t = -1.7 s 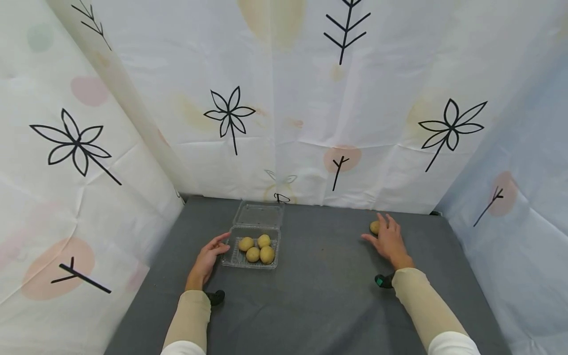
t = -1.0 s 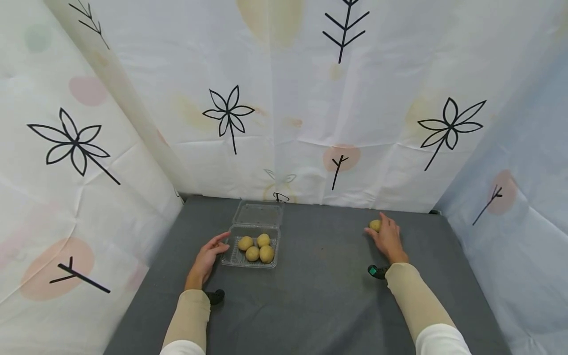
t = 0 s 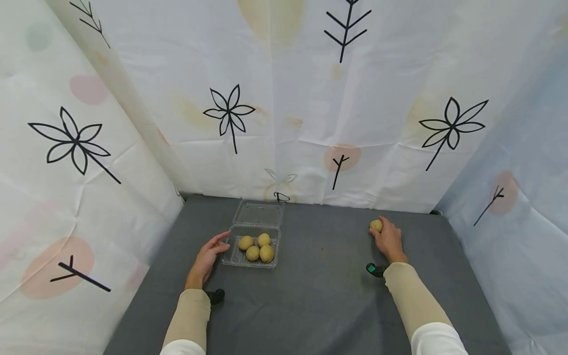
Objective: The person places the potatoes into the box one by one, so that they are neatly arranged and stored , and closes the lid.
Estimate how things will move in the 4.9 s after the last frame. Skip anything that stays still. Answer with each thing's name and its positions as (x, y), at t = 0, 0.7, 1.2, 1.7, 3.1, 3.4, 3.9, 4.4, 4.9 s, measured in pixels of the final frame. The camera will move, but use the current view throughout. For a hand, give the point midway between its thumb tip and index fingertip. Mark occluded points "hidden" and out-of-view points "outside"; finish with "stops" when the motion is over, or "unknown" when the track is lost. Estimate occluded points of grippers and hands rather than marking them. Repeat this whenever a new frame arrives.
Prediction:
yellow potato: (375, 227) (375, 226) (372, 227) (365, 228) (348, 217) (344, 217) (334, 219) (323, 223) (308, 229)
right hand: (377, 224) (375, 223) (372, 225) (365, 226) (346, 215) (341, 214) (330, 218) (319, 223) (304, 230)

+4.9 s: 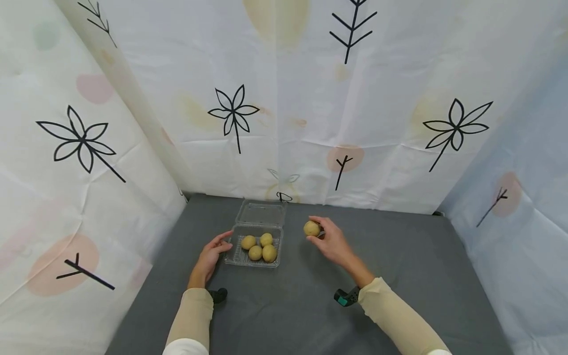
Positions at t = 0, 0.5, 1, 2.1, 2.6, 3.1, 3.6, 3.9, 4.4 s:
yellow potato: (311, 229) (302, 232) (290, 237) (269, 248) (265, 247) (258, 245) (250, 245) (246, 247) (244, 249)
right hand: (307, 230) (298, 233) (285, 238) (264, 248) (259, 248) (253, 246) (244, 247) (239, 248) (238, 249)

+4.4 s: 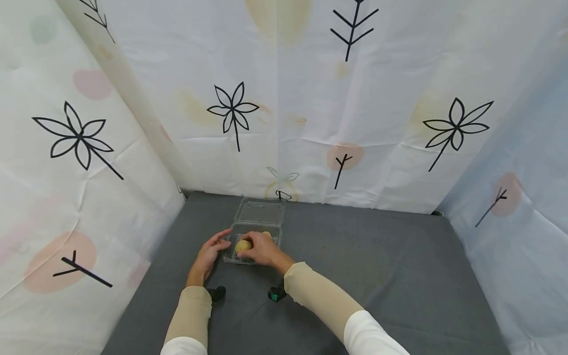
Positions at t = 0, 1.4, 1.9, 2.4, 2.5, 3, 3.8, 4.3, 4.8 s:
right hand: (237, 248) (242, 243) (255, 235) (270, 225) (272, 224) (281, 220) stops

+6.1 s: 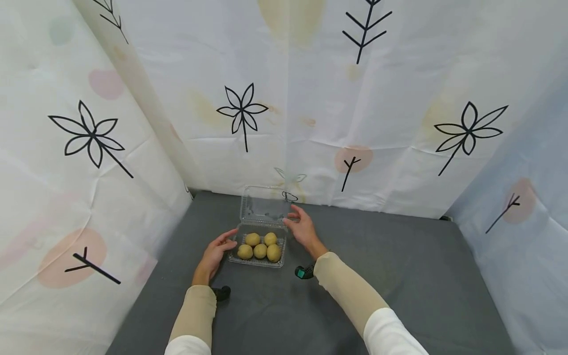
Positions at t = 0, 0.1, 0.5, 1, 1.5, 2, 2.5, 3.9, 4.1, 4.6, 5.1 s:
right hand: (286, 213) (286, 213) (284, 212) (284, 204) (282, 201) (281, 206) (278, 217) (276, 241) (276, 245) (276, 256) (276, 260)

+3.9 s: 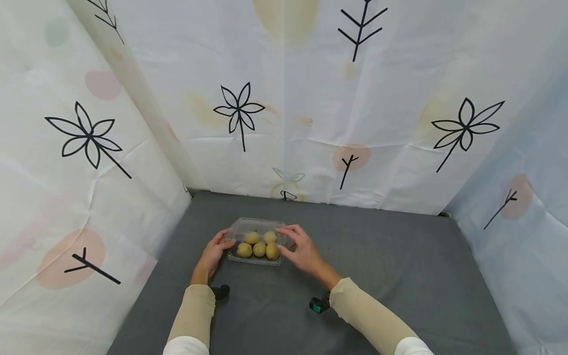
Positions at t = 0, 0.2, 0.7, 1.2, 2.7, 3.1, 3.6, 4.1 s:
left hand: (231, 236) (231, 236) (231, 238) (230, 241) (229, 254) stops
right hand: (275, 240) (275, 244) (274, 255) (274, 259) (282, 255) (277, 264) (276, 267) (275, 269)

